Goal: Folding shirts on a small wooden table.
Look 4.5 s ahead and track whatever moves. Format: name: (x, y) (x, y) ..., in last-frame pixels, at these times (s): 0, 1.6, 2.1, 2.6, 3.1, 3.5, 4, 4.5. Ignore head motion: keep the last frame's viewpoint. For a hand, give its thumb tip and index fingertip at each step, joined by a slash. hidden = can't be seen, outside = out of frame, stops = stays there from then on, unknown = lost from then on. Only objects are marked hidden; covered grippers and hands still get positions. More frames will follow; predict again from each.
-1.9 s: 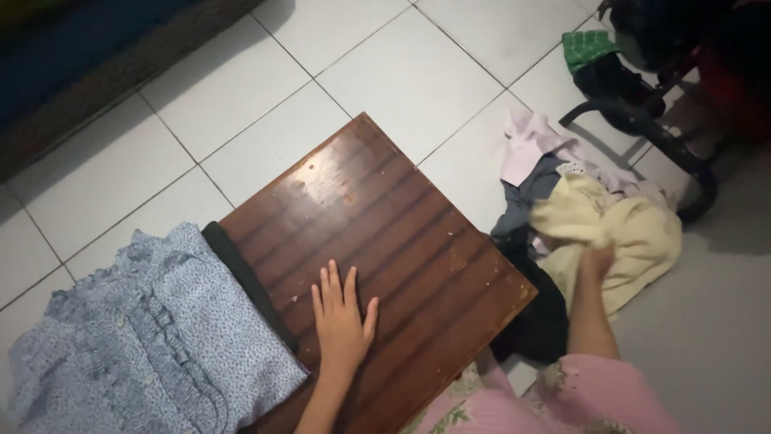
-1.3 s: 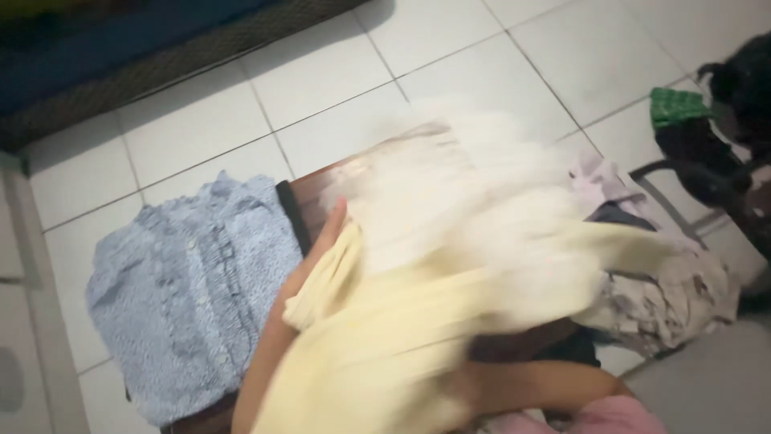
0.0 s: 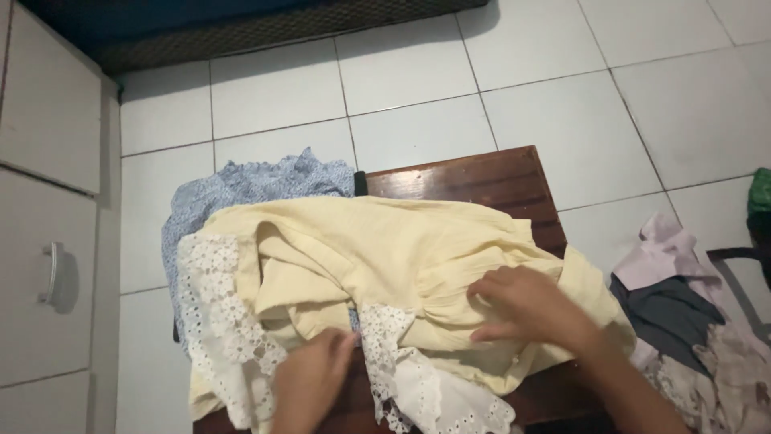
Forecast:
pale yellow blouse with white lace collar: (398, 295) (503, 186) (435, 290) (432, 299) (449, 288) (472, 292) (479, 296) (464, 303)
left hand: (353, 340)/(341, 343) (428, 11)/outside (347, 255)/(321, 234) (273, 229)/(275, 209) (360, 316)/(338, 291) (361, 341)/(369, 301) (388, 296)/(383, 280) (284, 386)/(289, 383)

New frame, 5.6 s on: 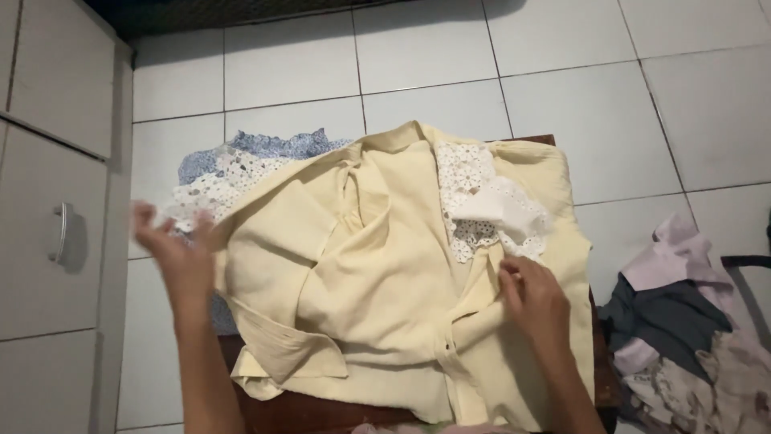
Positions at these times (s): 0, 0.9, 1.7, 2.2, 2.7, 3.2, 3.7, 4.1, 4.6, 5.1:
pale yellow blouse with white lace collar: (410, 280) (450, 280) (422, 279) (425, 280) (443, 284) stops
left hand: (198, 210)/(138, 203) (352, 308)/(339, 255) (196, 213)/(165, 191) (303, 186)/(297, 166) (373, 209)/(372, 177) (415, 267)/(410, 252) (423, 260)/(428, 252) (439, 265)/(433, 254) (429, 257)/(424, 252) (421, 308)/(420, 296)
right hand: (500, 276)/(500, 265) (455, 277)/(456, 270) (481, 239)/(478, 229) (493, 234)/(488, 222) (435, 272)/(428, 263) (442, 261)/(440, 245) (447, 259)/(446, 247) (446, 257)/(446, 246) (462, 255)/(459, 244) (498, 290)/(497, 282)

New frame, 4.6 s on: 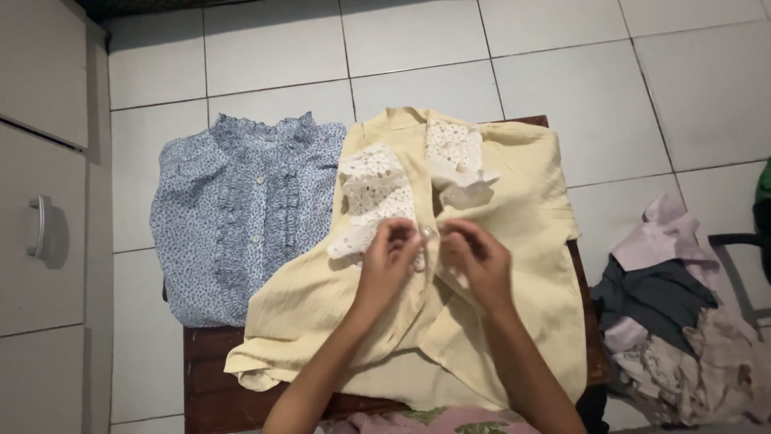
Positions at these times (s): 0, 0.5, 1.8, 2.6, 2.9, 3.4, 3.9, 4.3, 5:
left hand: (420, 245)/(415, 240) (413, 296)/(412, 284) (416, 299)/(408, 293) (430, 301)/(424, 291) (427, 299)/(428, 290) (439, 307)/(436, 296) (436, 293)/(437, 293) (427, 165)/(432, 175) (430, 249)/(430, 238)
right hand: (454, 242)/(450, 231) (490, 277)/(489, 269) (442, 310)/(451, 305) (446, 300)/(445, 296) (450, 299)/(449, 297) (445, 300)/(447, 291) (453, 292)/(454, 291) (451, 264)/(454, 256) (475, 250)/(466, 243)

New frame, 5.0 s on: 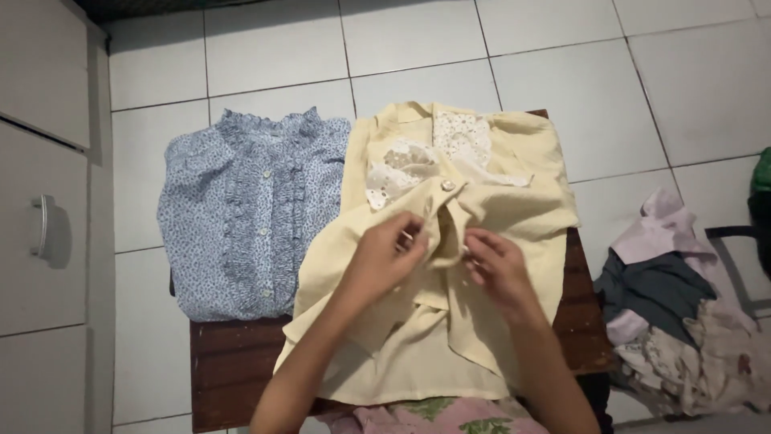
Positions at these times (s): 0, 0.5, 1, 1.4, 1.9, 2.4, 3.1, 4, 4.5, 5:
left hand: (427, 243)/(426, 233) (420, 250)/(414, 243) (435, 223)/(450, 212) (469, 214)/(472, 201) (440, 193)/(445, 171) (466, 146)/(462, 155) (406, 178)/(412, 170) (450, 209)/(439, 210) (443, 203)/(441, 203) (442, 204)/(438, 207)
right hand: (471, 245)/(462, 239) (443, 320)/(427, 315) (488, 227)/(516, 200) (525, 212)/(517, 197) (471, 197)/(497, 193) (508, 173)/(487, 163) (490, 188)/(492, 187) (454, 210)/(458, 206) stops

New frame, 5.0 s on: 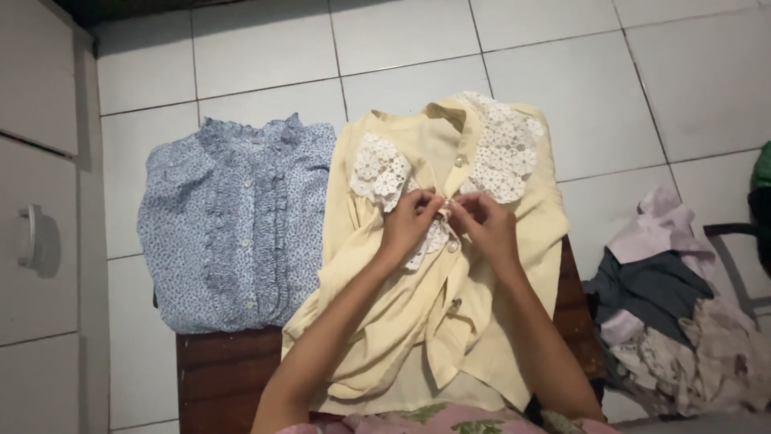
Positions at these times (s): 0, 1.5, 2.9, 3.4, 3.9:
left hand: (440, 202)/(436, 204) (450, 254)/(438, 253) (448, 328)/(416, 320) (421, 175)/(416, 172) (397, 139)/(390, 128)
right hand: (450, 212)/(451, 205) (448, 257)/(462, 262) (448, 170)/(463, 167) (456, 170)/(461, 173) (458, 196)/(464, 195)

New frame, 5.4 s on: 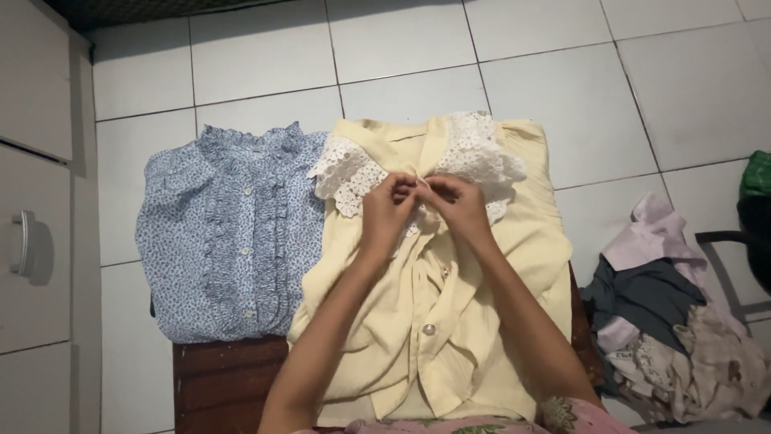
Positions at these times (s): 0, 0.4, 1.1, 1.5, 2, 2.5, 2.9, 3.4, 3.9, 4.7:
left hand: (420, 190)/(417, 183) (421, 190)/(416, 186) (424, 187)/(421, 182) (422, 186)/(420, 180) (418, 187)/(414, 182) (408, 180)/(413, 190) (442, 228)/(421, 213) (423, 228)/(417, 227) (431, 230)/(428, 226) (430, 231)/(426, 226)
right hand: (425, 187)/(423, 182) (429, 184)/(429, 180) (436, 180)/(437, 178) (433, 180)/(435, 177) (428, 185)/(427, 183) (425, 191)/(428, 182) (442, 236)/(441, 223) (448, 221)/(453, 218) (443, 228)/(443, 224) (446, 225)/(447, 224)

